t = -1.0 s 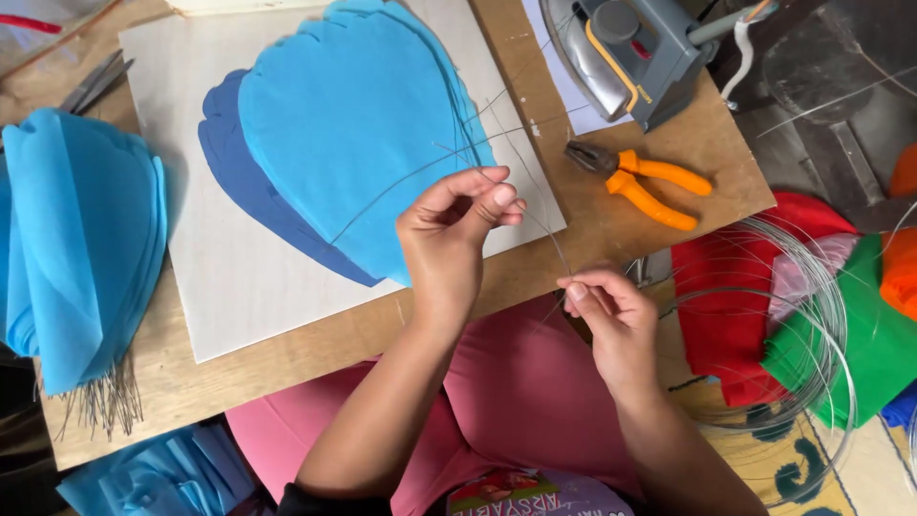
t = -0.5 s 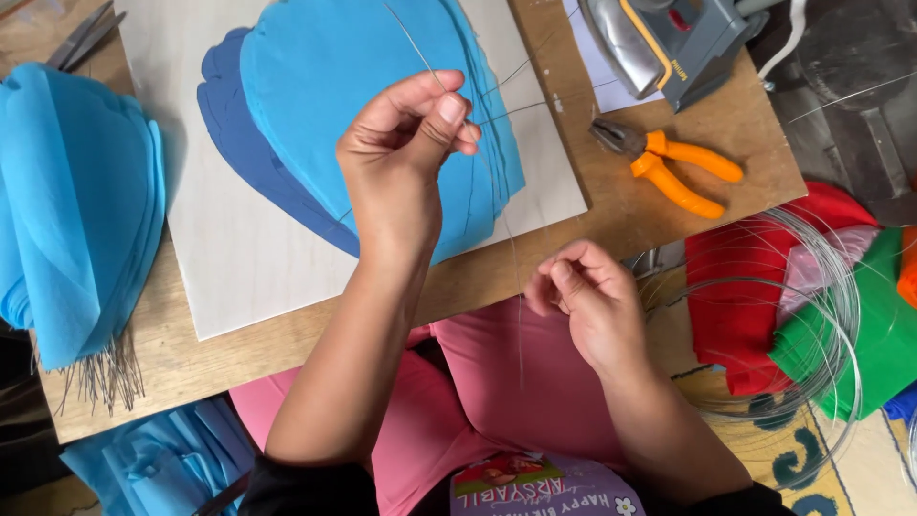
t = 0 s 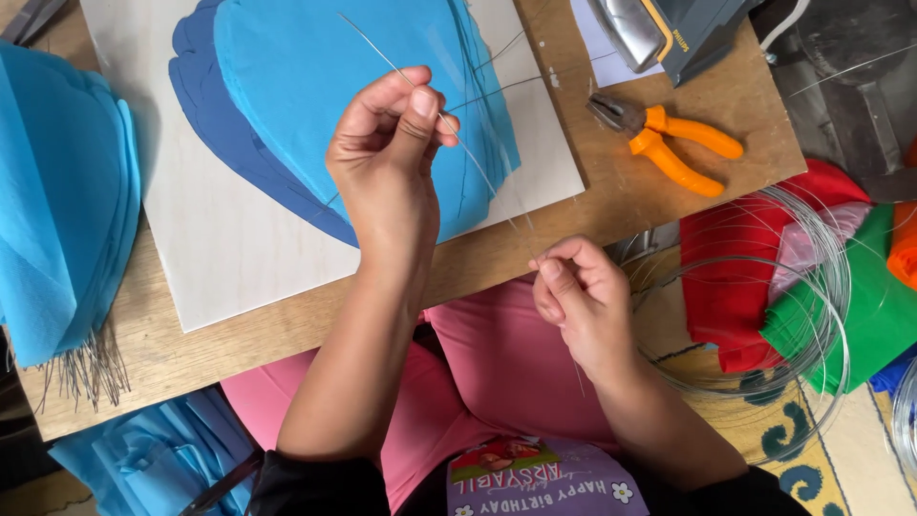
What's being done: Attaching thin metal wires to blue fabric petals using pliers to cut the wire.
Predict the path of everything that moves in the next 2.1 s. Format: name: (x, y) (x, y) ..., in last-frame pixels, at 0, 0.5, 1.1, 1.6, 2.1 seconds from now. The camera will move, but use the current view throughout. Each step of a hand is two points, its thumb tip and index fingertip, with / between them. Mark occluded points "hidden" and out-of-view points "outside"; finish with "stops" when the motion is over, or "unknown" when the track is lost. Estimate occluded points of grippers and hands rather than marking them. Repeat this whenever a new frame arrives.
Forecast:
thin silver metal wire: (496, 195) (488, 219) (506, 215) (558, 183) (553, 192)
left hand: (426, 97)/(421, 78) (415, 80)/(413, 73) (444, 84)/(444, 70) (531, 128)/(533, 116) (526, 133)/(539, 151)
right hand: (546, 265)/(539, 267) (549, 308)/(545, 306) (621, 287)/(613, 296) (599, 251)/(584, 257) (586, 247)/(582, 245)

